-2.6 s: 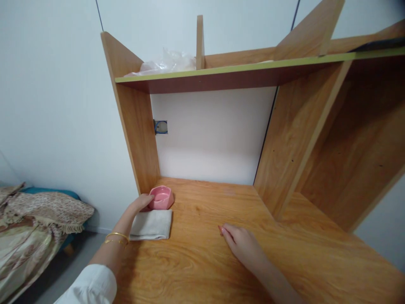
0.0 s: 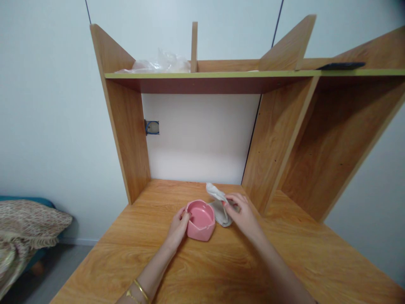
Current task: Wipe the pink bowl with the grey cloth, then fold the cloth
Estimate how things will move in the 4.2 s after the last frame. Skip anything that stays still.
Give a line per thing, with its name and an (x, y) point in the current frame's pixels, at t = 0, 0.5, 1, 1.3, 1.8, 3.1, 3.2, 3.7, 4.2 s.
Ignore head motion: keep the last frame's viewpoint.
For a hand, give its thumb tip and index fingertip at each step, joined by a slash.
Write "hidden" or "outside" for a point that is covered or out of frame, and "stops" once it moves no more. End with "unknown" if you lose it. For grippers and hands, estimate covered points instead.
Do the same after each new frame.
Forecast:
pink bowl: (201, 220) (198, 217) (206, 226) (206, 232) (209, 210) (206, 214) (207, 215) (205, 217) (205, 212)
grey cloth: (220, 205) (211, 214) (217, 225) (220, 232) (220, 231) (220, 237) (220, 238) (221, 236) (216, 235)
left hand: (191, 213)/(193, 208) (195, 217)/(192, 199) (204, 230)/(205, 205) (204, 234)/(208, 210) (215, 230)/(194, 200) (208, 230)/(196, 201) (208, 232)/(198, 202) (204, 225)/(189, 197) (209, 228)/(195, 202)
right hand: (225, 202)/(222, 200) (208, 215)/(214, 203) unknown

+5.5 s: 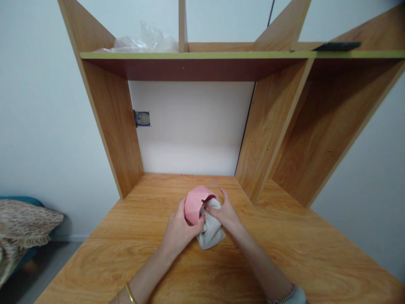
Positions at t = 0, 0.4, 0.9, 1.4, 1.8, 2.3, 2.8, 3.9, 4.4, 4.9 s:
pink bowl: (198, 204) (200, 216) (202, 197) (200, 208) (200, 218) (199, 201) (199, 212) (193, 205) (202, 208) (198, 207)
grey cloth: (211, 227) (217, 229) (212, 221) (214, 230) (216, 231) (211, 225) (215, 233) (209, 226) (216, 234) (213, 231)
left hand: (201, 218)/(189, 196) (200, 224)/(193, 201) (202, 213)/(184, 190) (201, 221)/(191, 196) (199, 227)/(193, 200) (203, 217)/(183, 188) (200, 222)/(191, 195) (197, 210)/(185, 199) (200, 223)/(190, 196) (196, 219)/(188, 195)

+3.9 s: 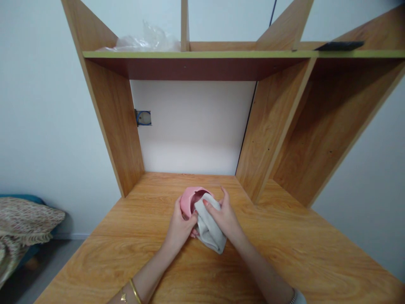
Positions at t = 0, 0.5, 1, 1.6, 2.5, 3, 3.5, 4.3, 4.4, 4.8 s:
pink bowl: (194, 203) (202, 207) (199, 206) (203, 220) (201, 202) (203, 217) (204, 199) (192, 209) (189, 204) (190, 199)
grey cloth: (209, 225) (216, 232) (213, 230) (221, 231) (212, 229) (218, 228) (216, 226) (217, 223) (218, 225) (213, 233)
left hand: (198, 209)/(186, 198) (200, 221)/(191, 195) (197, 218)/(189, 194) (199, 226)/(196, 199) (205, 217)/(190, 192) (202, 227)/(196, 199) (203, 215)/(190, 191) (187, 206)/(185, 204) (181, 201)/(181, 205) (180, 197)/(181, 204)
right hand: (206, 203)/(220, 188) (211, 207)/(220, 190) (212, 203)/(222, 181) (214, 208)/(213, 181) (212, 202)/(213, 190) (216, 208)/(215, 180) (219, 202)/(224, 184) (214, 202)/(224, 184) (215, 204)/(223, 189) (209, 203)/(213, 192)

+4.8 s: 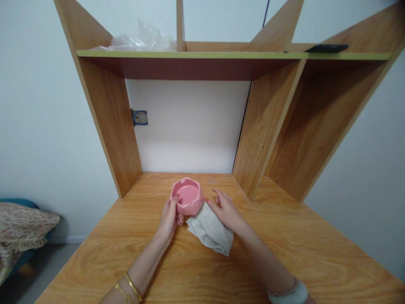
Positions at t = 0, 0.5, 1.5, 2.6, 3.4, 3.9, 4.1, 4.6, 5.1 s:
pink bowl: (188, 197) (200, 199) (236, 193) stops
grey cloth: (211, 229) (211, 229) (211, 229) (211, 229) (227, 227) (197, 215) (198, 216) (197, 217) (196, 211)
left hand: (178, 195)/(179, 202) (191, 201)/(187, 196) (179, 198)/(188, 204) (185, 205)/(189, 208) (191, 221)/(190, 223) (160, 209)/(159, 209) (158, 208)/(155, 206) (161, 203)/(156, 206) (158, 203)/(157, 206)
right hand: (206, 201)/(210, 189) (210, 199)/(205, 200) (243, 191)/(241, 193) (215, 199)/(214, 201) (262, 216)/(261, 215) (232, 217)/(230, 213) (240, 213)/(231, 209) (226, 214)/(233, 221) (225, 197)/(225, 202)

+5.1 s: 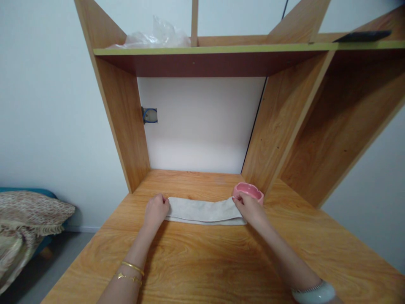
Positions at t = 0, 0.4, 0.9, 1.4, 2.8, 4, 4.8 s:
left hand: (166, 200)/(165, 204) (166, 200)/(164, 202) (167, 199)/(164, 206) (167, 203)/(165, 209) (166, 206)/(163, 213) (182, 210)/(180, 216) (182, 206)/(179, 215)
right hand: (235, 198)/(235, 204) (236, 201)/(235, 205) (234, 203)/(234, 207) (237, 204)/(237, 207) (241, 212)/(241, 211) (199, 197)/(199, 196) (212, 196)/(213, 202)

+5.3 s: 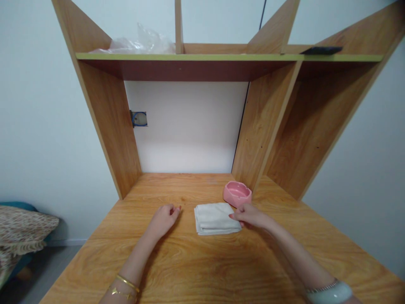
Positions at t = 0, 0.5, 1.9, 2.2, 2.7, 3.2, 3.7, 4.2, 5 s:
grey cloth: (216, 219) (250, 221) stops
right hand: (229, 216)/(241, 225) (262, 218)/(277, 230) (199, 234)/(202, 214) stops

